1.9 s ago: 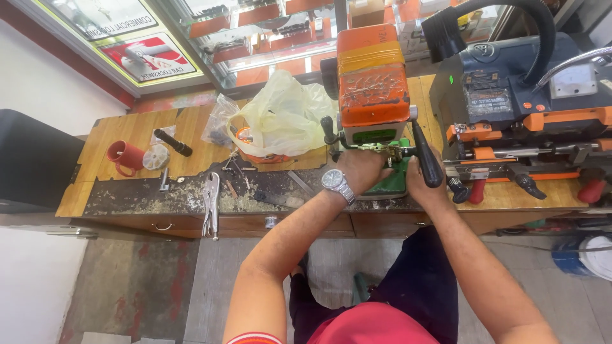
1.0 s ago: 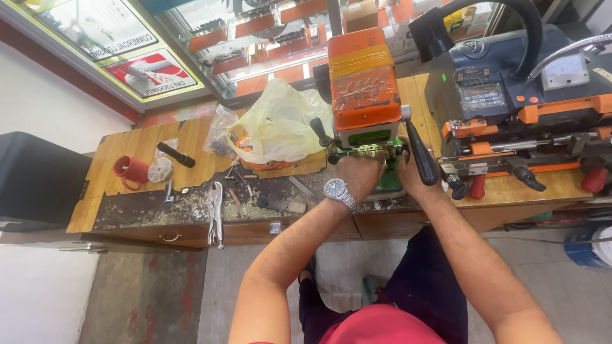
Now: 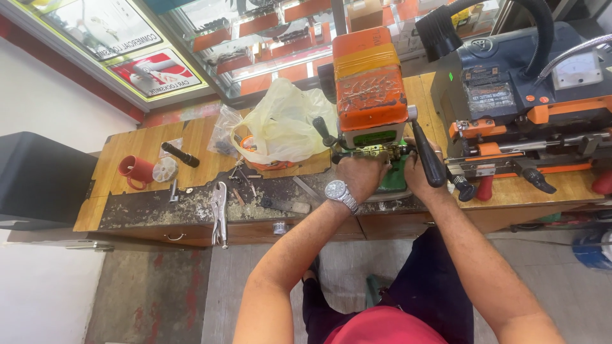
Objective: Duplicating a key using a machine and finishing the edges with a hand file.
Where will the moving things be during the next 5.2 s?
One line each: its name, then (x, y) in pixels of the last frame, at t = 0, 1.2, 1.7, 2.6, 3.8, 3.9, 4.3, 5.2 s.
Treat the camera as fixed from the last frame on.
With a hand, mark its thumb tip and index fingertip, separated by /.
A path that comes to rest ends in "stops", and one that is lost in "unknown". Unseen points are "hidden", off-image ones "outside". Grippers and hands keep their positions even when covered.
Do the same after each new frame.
right hand: (415, 153)/(406, 140) (421, 149)/(423, 141) (419, 142)/(419, 136) (422, 150)/(417, 153) (427, 149)/(421, 144) (428, 150)/(423, 145) (421, 150)/(419, 145) (423, 150)/(421, 140)

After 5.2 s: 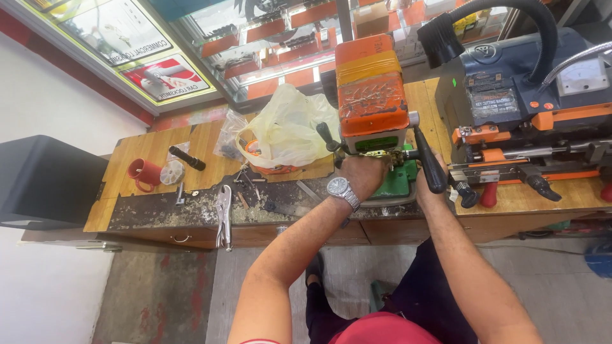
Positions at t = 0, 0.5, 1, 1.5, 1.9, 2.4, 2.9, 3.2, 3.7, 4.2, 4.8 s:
left hand: (386, 167)/(380, 175) (385, 168)/(378, 175) (382, 167)/(383, 167) (383, 165)/(385, 165) (382, 166)/(376, 172) (379, 167)/(378, 170) (372, 171)/(371, 179) (370, 170)/(370, 178) (376, 171)/(378, 179) (377, 173)/(381, 175) (381, 175)/(387, 163)
right hand: (426, 155)/(425, 145) (426, 159)/(425, 145) (430, 148)/(421, 146) (426, 139)/(415, 157) (424, 150)/(423, 154) (454, 198)/(452, 184) (436, 153)/(432, 151) (418, 164)/(425, 151) (434, 163)/(435, 157) (441, 159)/(434, 158) unknown

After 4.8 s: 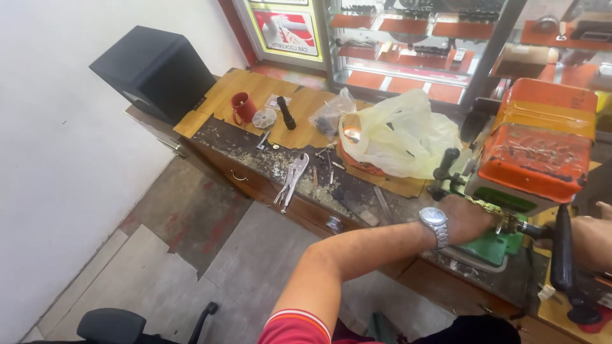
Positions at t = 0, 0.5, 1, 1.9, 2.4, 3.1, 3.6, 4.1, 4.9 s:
green sliding key clamp carriage: (491, 226) (487, 222) (488, 224) (493, 228) (494, 227) (485, 224) (485, 224) (485, 224) (478, 220)
left hand: (481, 229)/(493, 221) (486, 227)/(489, 224) (476, 223)/(498, 216) (482, 228)/(495, 225) (481, 231)/(493, 230) (394, 315)/(391, 304) (436, 318)/(433, 312) (423, 303)/(423, 297) (356, 297)/(357, 291)

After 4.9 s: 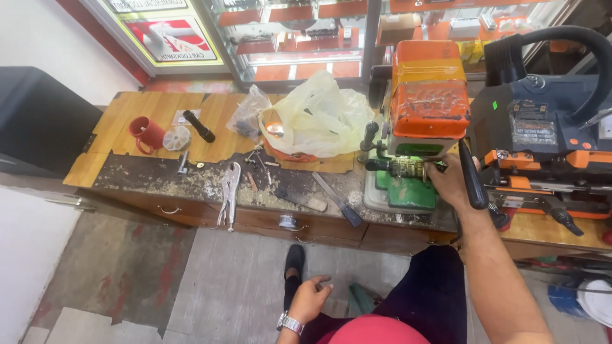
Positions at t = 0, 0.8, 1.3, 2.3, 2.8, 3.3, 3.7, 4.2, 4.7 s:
left hand: (332, 285)/(331, 279) (357, 260)/(359, 256) (354, 272)/(356, 267) (380, 121)/(370, 103) (382, 121)/(373, 105) (382, 121)/(371, 105) (384, 122)/(371, 109) (395, 171)/(396, 164) (397, 171)/(397, 169)
right hand: (426, 161)/(430, 164) (427, 162)/(429, 160) (449, 161)/(450, 160) (406, 166)/(407, 165) (409, 164)/(408, 163) (407, 165)/(409, 164) (409, 167)/(409, 162) (416, 171)/(411, 164) (411, 191)/(412, 187)

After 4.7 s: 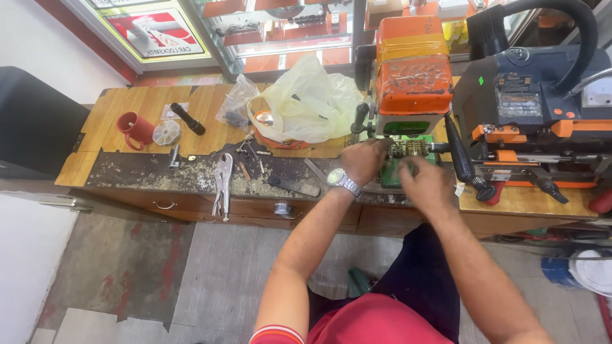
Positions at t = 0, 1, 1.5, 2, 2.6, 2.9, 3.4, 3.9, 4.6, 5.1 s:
left hand: (386, 150)/(386, 148) (378, 149)/(394, 145) (361, 148)/(356, 144) (365, 143)/(363, 155) (361, 140)/(361, 153) (370, 155)/(368, 148) (380, 150)/(391, 147) (382, 146)/(390, 146) (358, 157)/(365, 145) (360, 155)/(364, 145)
right hand: (401, 169)/(402, 165) (397, 157)/(384, 160) (383, 182)/(389, 162) (392, 181)/(392, 153) stops

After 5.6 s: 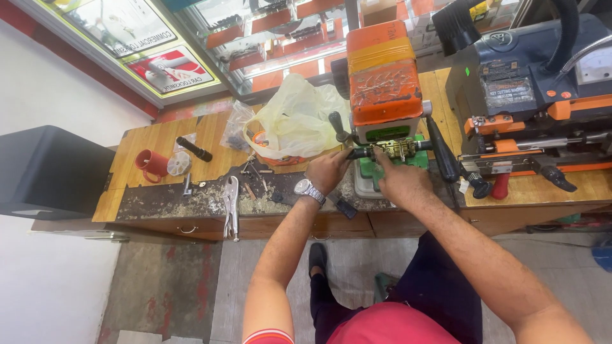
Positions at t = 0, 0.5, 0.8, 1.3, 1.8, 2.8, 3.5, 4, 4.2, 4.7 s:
left hand: (350, 159)/(352, 149) (354, 158)/(351, 149) (367, 151)/(366, 146) (372, 149)/(366, 150) (373, 149)/(368, 150) (349, 156)/(351, 144) stops
right hand: (384, 184)/(379, 157) (383, 184)/(379, 157) (384, 183)/(380, 157) (385, 178)/(381, 156) (384, 179)/(380, 157) (374, 175)/(377, 154) (374, 167)/(376, 154) (379, 168)/(377, 158) stops

